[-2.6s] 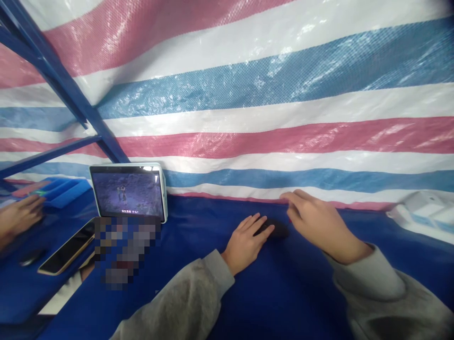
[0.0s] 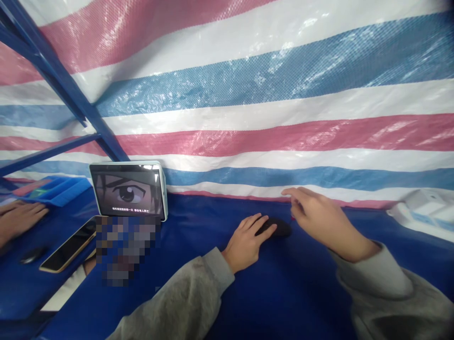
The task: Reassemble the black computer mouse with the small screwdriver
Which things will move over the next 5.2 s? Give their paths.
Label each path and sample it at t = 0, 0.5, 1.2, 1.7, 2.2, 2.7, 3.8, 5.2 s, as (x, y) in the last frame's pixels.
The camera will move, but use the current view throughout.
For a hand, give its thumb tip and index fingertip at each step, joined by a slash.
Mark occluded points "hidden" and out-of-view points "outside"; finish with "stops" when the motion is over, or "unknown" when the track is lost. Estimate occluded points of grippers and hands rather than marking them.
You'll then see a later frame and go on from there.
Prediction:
right hand: (295, 201)/(283, 194) (293, 201)/(281, 194) (295, 204)/(282, 194) (293, 204)/(279, 195) (290, 202)/(278, 194) (296, 204)/(281, 193) (295, 202)/(284, 194) (297, 207)/(291, 205)

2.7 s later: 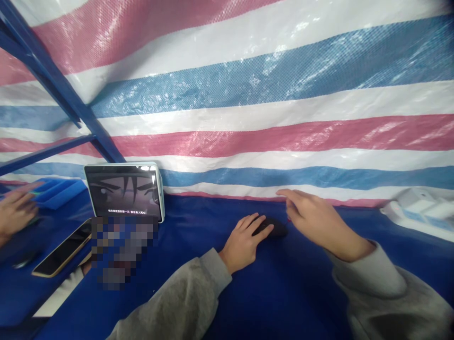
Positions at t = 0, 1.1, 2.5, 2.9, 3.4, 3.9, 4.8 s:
small red-handled screwdriver: hidden (289, 217) (294, 221) (280, 253) (269, 259) stops
black computer mouse body: (271, 229) (270, 227) (268, 225) (263, 221) (261, 220) (268, 232) (270, 235)
black mouse top cover: hidden hidden hidden hidden (262, 218) (270, 228) (271, 231)
left hand: (254, 239)/(274, 227) (253, 239)/(274, 226) (256, 238)/(271, 223) (255, 231)/(265, 216) (254, 217)/(258, 211) (258, 224)/(261, 215) (258, 227)/(262, 224)
right hand: (291, 204)/(277, 193) (291, 202)/(279, 194) (293, 207)/(287, 205) (289, 250)/(281, 245) (279, 241)/(273, 230) (267, 238)/(265, 218) (273, 241)/(265, 221)

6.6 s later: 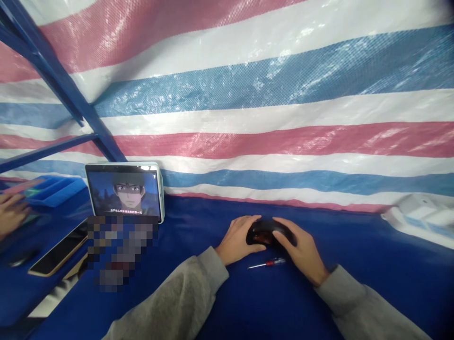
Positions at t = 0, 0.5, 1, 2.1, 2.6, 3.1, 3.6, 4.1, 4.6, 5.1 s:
black mouse top cover: (270, 229) (268, 221) (267, 218) (267, 212) stops
green and brown circuit board: (260, 242) (260, 242) (265, 241) (273, 223) stops
left hand: (265, 249)/(261, 218) (253, 225)/(254, 213) (256, 242)/(267, 234) (265, 228)/(273, 218) (263, 226)/(265, 213) stops
right hand: (277, 232)/(274, 221) (282, 227)/(280, 212) (282, 227)/(275, 220) (279, 230)/(279, 216) (280, 228)/(282, 216) stops

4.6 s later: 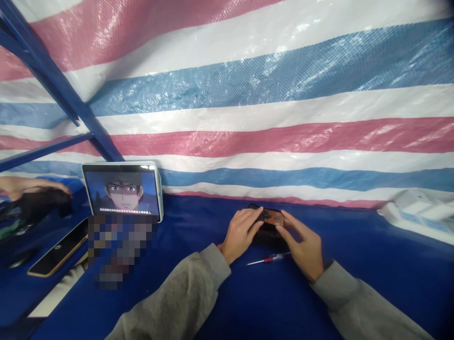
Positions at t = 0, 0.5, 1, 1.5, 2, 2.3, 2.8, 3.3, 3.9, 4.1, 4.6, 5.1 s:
green and brown circuit board: (271, 217) (272, 218) (274, 220) (273, 222) (273, 222) (272, 221) (272, 219) (271, 220) (271, 222) (271, 224) (266, 235) (265, 233)
left hand: (261, 224)/(264, 210) (262, 225)/(265, 209) (264, 226)/(266, 215) (266, 228)/(267, 211) (266, 229)/(267, 212) (265, 227)/(265, 211) (264, 227)/(264, 210) (264, 227)/(264, 211) (267, 231)/(265, 212) (265, 230)/(266, 215) (263, 237)/(262, 229) (261, 236)/(260, 229)
right hand: (280, 226)/(282, 212) (280, 227)/(281, 214) (285, 224)/(284, 233) (282, 226)/(283, 236) (282, 226)/(282, 236) (282, 227)/(280, 218) (277, 229)/(279, 212) (277, 230)/(278, 214) (279, 229)/(277, 235) (279, 230)/(278, 238) (290, 224)/(281, 228) (290, 224)/(280, 228)

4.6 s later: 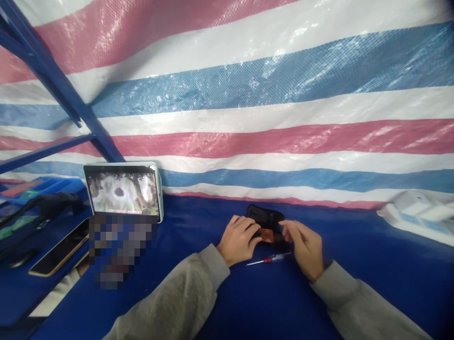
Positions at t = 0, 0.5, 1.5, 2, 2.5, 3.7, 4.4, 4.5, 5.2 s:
black mouse top cover: (265, 215) (265, 215) (266, 216) (270, 215) (271, 213) (267, 228) stops
left hand: (262, 237)/(262, 229) (261, 237)/(260, 229) (260, 235)/(259, 227) (260, 229)/(257, 217) (259, 228)/(256, 205) (267, 250)/(261, 209) (262, 247)/(260, 210) (262, 247)/(260, 210) (261, 242)/(259, 210)
right hand: (290, 225)/(280, 228) (289, 225)/(280, 228) (282, 223)/(282, 212) (282, 222)/(281, 216) (286, 222)/(286, 222) (275, 239)/(271, 218) (273, 240)/(263, 224) (273, 241)/(263, 224) (275, 239)/(267, 219)

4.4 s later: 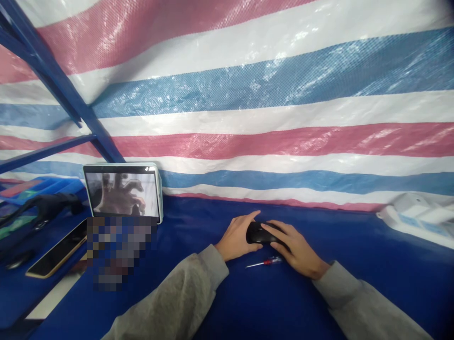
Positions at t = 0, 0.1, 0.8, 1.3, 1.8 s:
black computer mouse body: (266, 239) (266, 239) (267, 236) (267, 233) (263, 230)
left hand: (261, 249)/(260, 212) (261, 249)/(260, 212) (260, 244)/(259, 212) (265, 239)/(265, 220) (263, 236)/(266, 222)
right hand: (273, 242)/(263, 226) (273, 243)/(263, 226) (275, 241)/(267, 220) (276, 232)/(272, 224) (296, 264)/(288, 254)

